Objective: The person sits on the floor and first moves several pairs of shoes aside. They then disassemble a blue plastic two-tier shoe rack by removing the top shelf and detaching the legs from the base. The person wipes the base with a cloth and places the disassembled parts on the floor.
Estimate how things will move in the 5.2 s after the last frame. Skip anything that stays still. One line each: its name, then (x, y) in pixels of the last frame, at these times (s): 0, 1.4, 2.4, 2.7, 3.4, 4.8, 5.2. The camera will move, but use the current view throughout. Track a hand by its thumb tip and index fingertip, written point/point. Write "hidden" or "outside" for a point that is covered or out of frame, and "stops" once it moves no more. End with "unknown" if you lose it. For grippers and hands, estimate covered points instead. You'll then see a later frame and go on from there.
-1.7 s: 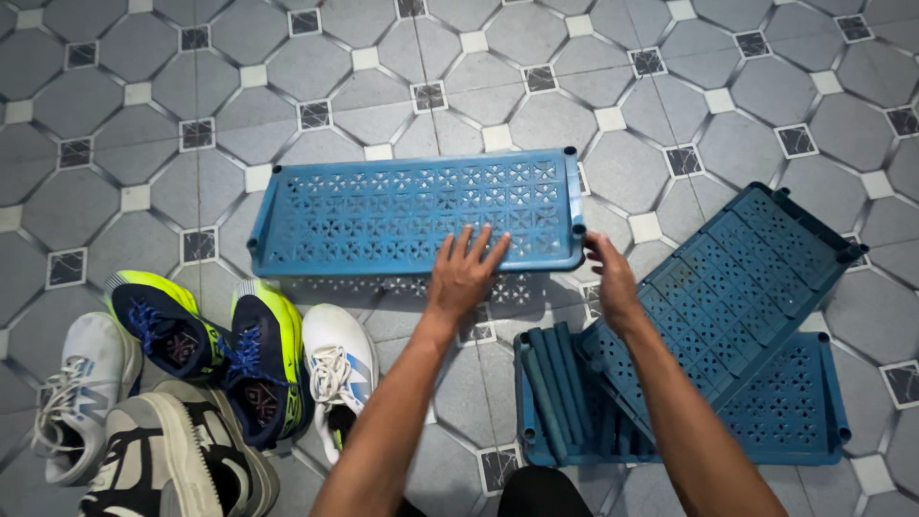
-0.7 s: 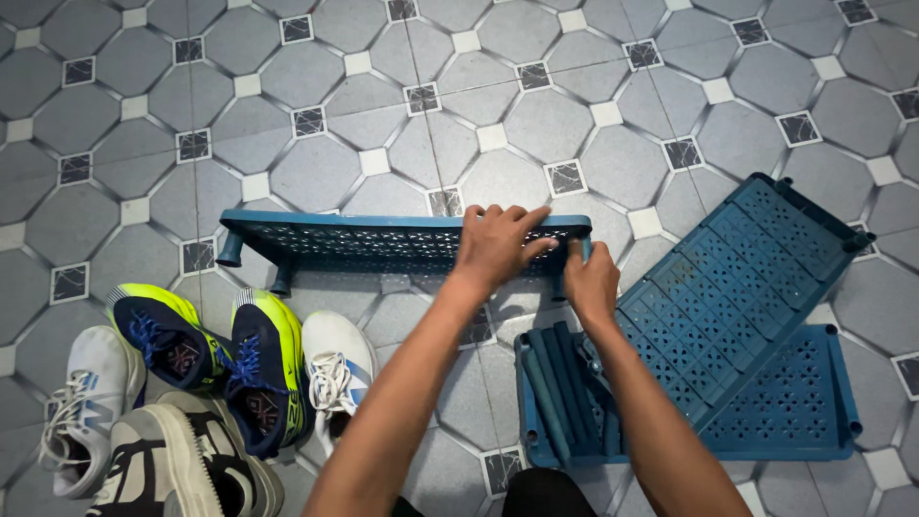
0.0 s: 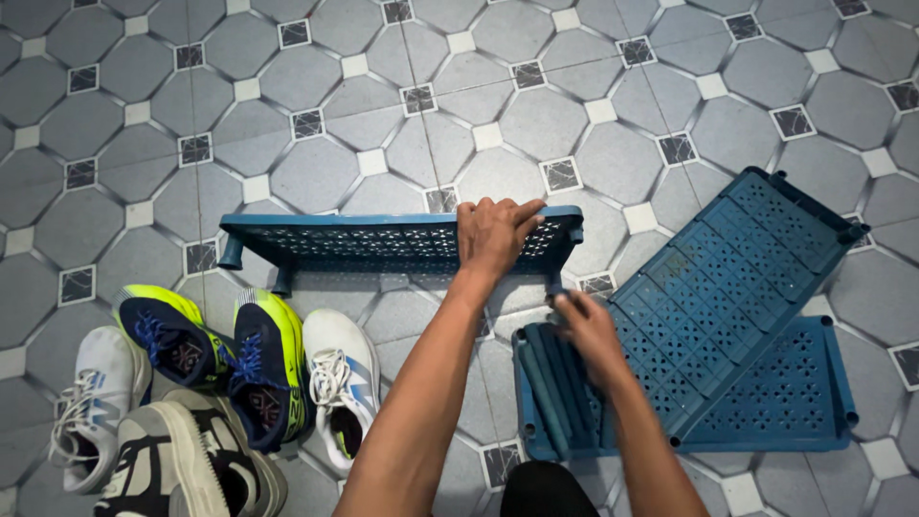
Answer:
blue perforated plastic shelf: (402, 241) (401, 234) (374, 232) (386, 250) (470, 220) (482, 131) (485, 132)
short blue plastic leg: (554, 286) (555, 267) (566, 340) hidden hidden hidden hidden
short blue plastic leg: (231, 254) (231, 254) (231, 254) (231, 254) hidden (485, 290) (539, 336)
short blue plastic leg: (283, 281) (283, 281) (283, 281) (283, 281) hidden (453, 291) (452, 296)
left hand: (540, 220)/(540, 208) (537, 210)/(532, 196) (508, 196)/(503, 183) (521, 229)/(518, 215) (365, 220)/(347, 210) (462, 215)/(448, 191) (459, 211)/(446, 192)
right hand: (561, 296)/(553, 302) (546, 273)/(552, 270) (551, 345)/(562, 333) (556, 317)/(591, 275) (606, 194)/(616, 185) (492, 279)/(484, 301) (539, 353)/(556, 337)

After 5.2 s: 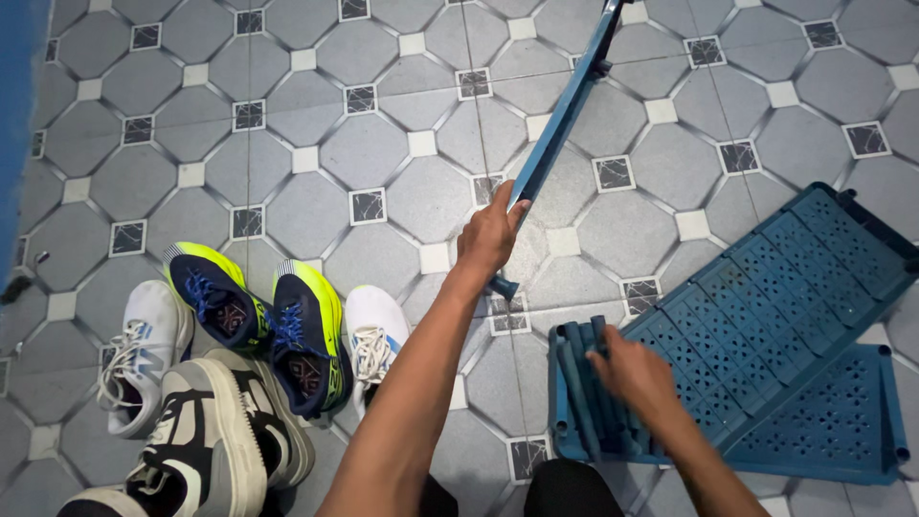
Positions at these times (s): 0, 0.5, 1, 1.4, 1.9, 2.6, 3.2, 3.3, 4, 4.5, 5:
blue perforated plastic shelf: (563, 122) (561, 132) (549, 136) (533, 141) (494, 133) (529, 175) (513, 206) (516, 211) (525, 249) stops
short blue plastic leg: (504, 287) (510, 291) (504, 281) (524, 302) (542, 289) (608, 376) (607, 380) (610, 382) hidden hidden hidden
left hand: (526, 203)/(512, 182) (522, 199)/(511, 180) (514, 192)/(503, 173) (491, 211)/(476, 184) (452, 201)/(436, 184) (501, 276)/(504, 252) (489, 322)/(498, 295) (492, 326)/(500, 298) (456, 410)/(429, 381) outside outside
right hand: (591, 354)/(609, 340) (518, 305)/(527, 275) (502, 289)/(512, 275) (518, 293)/(530, 295) (535, 275)/(535, 289) (601, 392)/(604, 372) (614, 399)/(620, 370) (613, 399)/(621, 368) (557, 429)/(568, 386) (486, 507)/(492, 444) outside

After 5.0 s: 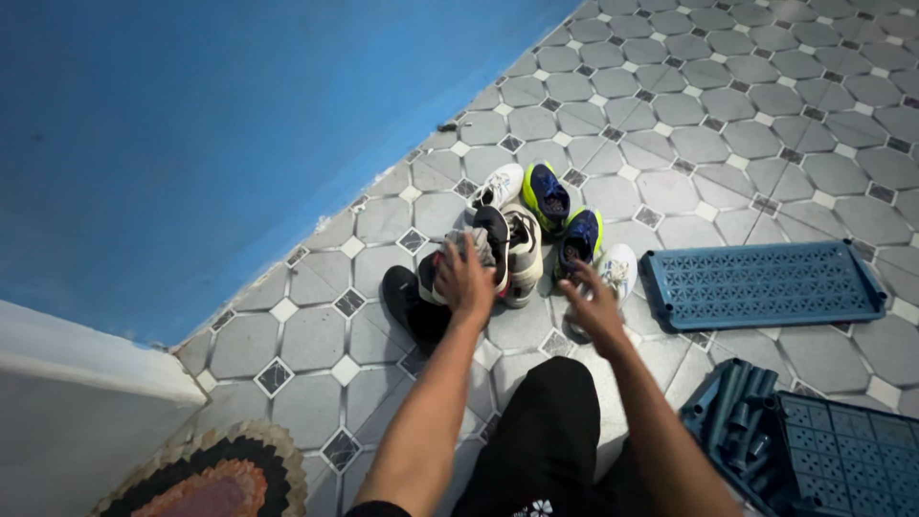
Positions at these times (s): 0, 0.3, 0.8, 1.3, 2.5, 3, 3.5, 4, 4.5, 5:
blue perforated plastic shelf: (764, 284) (764, 284) (764, 284) (764, 284) (764, 284) (764, 284) (709, 317) (668, 361) (621, 397) (591, 393)
crumpled grey cloth: (468, 247) (487, 232) (695, 329) (737, 422) (660, 451) (657, 435) (672, 447) (666, 449) (640, 443) (568, 417)
white sneaker with light blue logo: (609, 283) (609, 283) (609, 283) (609, 283) (569, 290) (546, 278) stops
left hand: (492, 271)/(467, 236) (471, 245)/(470, 229) (665, 330)/(692, 313) (727, 415)/(730, 399) (560, 322)/(575, 312) (600, 344)/(606, 322) (637, 357)/(649, 334) (596, 412)/(599, 393) (546, 443)/(555, 427) (517, 395)/(483, 365)
right hand: (564, 285)/(576, 262) (542, 285)/(549, 267) (691, 350)/(691, 326) (743, 431)/(753, 410) (673, 451)/(689, 437) (672, 453)/(687, 430) (680, 464)/(700, 440) (675, 463)/(692, 442) (637, 454)/(651, 434) (571, 427)/(583, 408)

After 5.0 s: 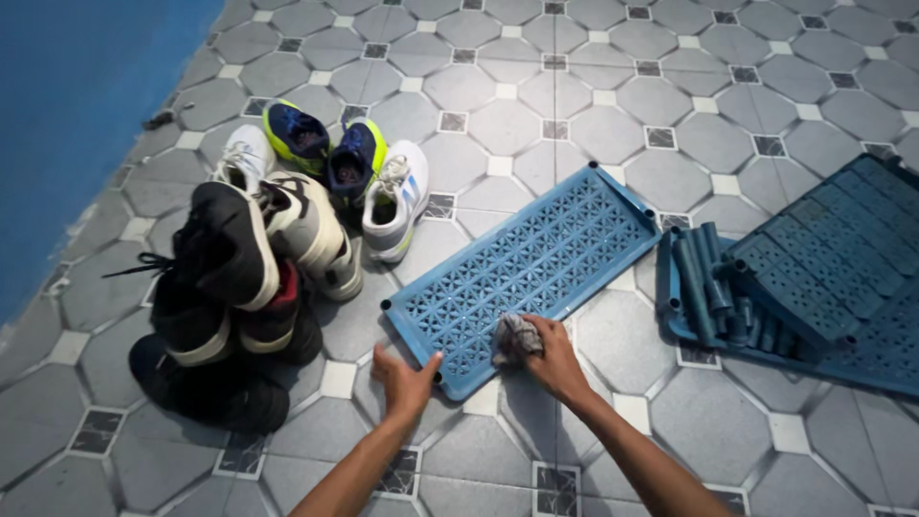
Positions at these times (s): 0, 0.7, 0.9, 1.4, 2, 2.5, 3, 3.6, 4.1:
blue perforated plastic shelf: (523, 280) (615, 272) (689, 333) (716, 430) (732, 424) stops
crumpled grey cloth: (515, 339) (584, 348) (627, 399) (641, 464) (710, 419) (608, 353) (703, 350) (619, 334) (591, 340)
left hand: (439, 347)/(375, 337) (475, 336)/(473, 338) (523, 349)/(521, 336) (573, 389)/(571, 368) (584, 391)/(553, 347) (588, 405)/(578, 346) (589, 402)/(575, 344) (594, 403)/(555, 342) (584, 405)/(572, 352)
right hand: (523, 345)/(525, 314) (594, 343)/(609, 332) (642, 396)/(658, 385) (664, 460)/(678, 462) (728, 426)/(741, 403) (593, 375)/(603, 345) (689, 357)/(702, 340) (605, 337)/(604, 319) (585, 357)/(580, 330)

